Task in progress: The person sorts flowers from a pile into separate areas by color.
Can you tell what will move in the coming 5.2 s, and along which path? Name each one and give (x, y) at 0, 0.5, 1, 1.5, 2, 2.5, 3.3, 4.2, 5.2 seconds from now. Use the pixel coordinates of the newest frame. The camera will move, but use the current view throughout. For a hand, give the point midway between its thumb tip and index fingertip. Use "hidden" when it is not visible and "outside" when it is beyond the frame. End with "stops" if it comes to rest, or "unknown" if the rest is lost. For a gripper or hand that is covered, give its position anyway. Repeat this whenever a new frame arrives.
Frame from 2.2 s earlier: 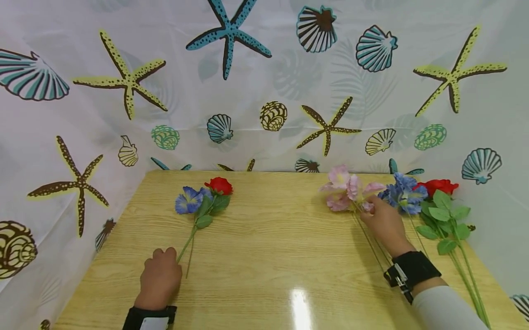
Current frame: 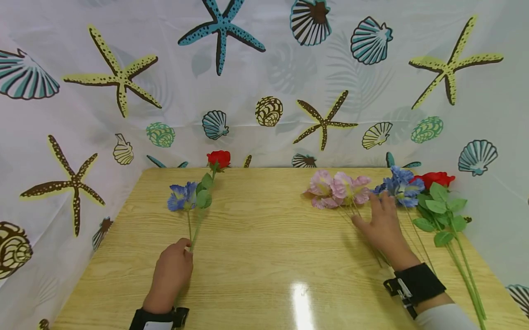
red rose with leafy stem: (204, 197) (220, 194) (239, 195) (258, 196) (267, 194) (282, 195) (286, 196) (307, 192) (357, 197)
left hand: (196, 244) (218, 241) (235, 243) (256, 246) (269, 247) (281, 250) (253, 228) (200, 224) (190, 229)
right hand: (358, 202) (344, 202) (322, 201) (296, 207) (279, 217) (281, 214) (285, 214) (305, 207) (359, 207)

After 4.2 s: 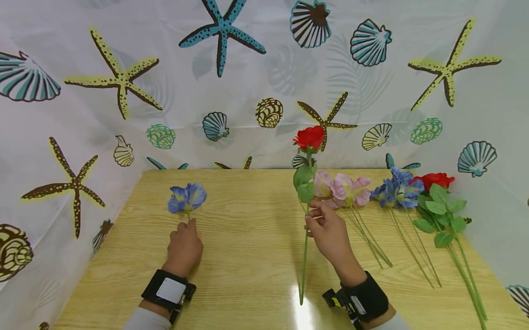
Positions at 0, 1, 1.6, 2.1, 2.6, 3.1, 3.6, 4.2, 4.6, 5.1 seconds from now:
red rose with leafy stem: (308, 192) (360, 197) (435, 197) (456, 210) stops
blue iris flower: (188, 201) (184, 202) (186, 203) (187, 202) (195, 202) (205, 199) (216, 194) (244, 199) (257, 200) (275, 199)
left hand: (200, 225) (191, 230) (189, 231) (191, 230) (196, 228) (204, 227) (216, 227) (239, 236) (254, 239) (270, 241)
right hand: (306, 208) (359, 207) (427, 205) (459, 216) (467, 228) (460, 228) (440, 212) (399, 208) (352, 212) (304, 220)

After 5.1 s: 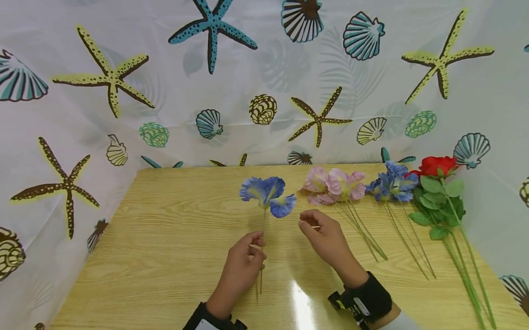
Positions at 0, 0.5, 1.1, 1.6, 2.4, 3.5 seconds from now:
blue iris flower: (267, 196) (273, 196) (287, 194) (295, 191) (333, 177) (413, 158)
left hand: (264, 238) (274, 243) (278, 241) (259, 234) (234, 232) (228, 231)
right hand: (298, 216) (274, 221) (283, 216) (291, 214) (326, 196) (413, 176)

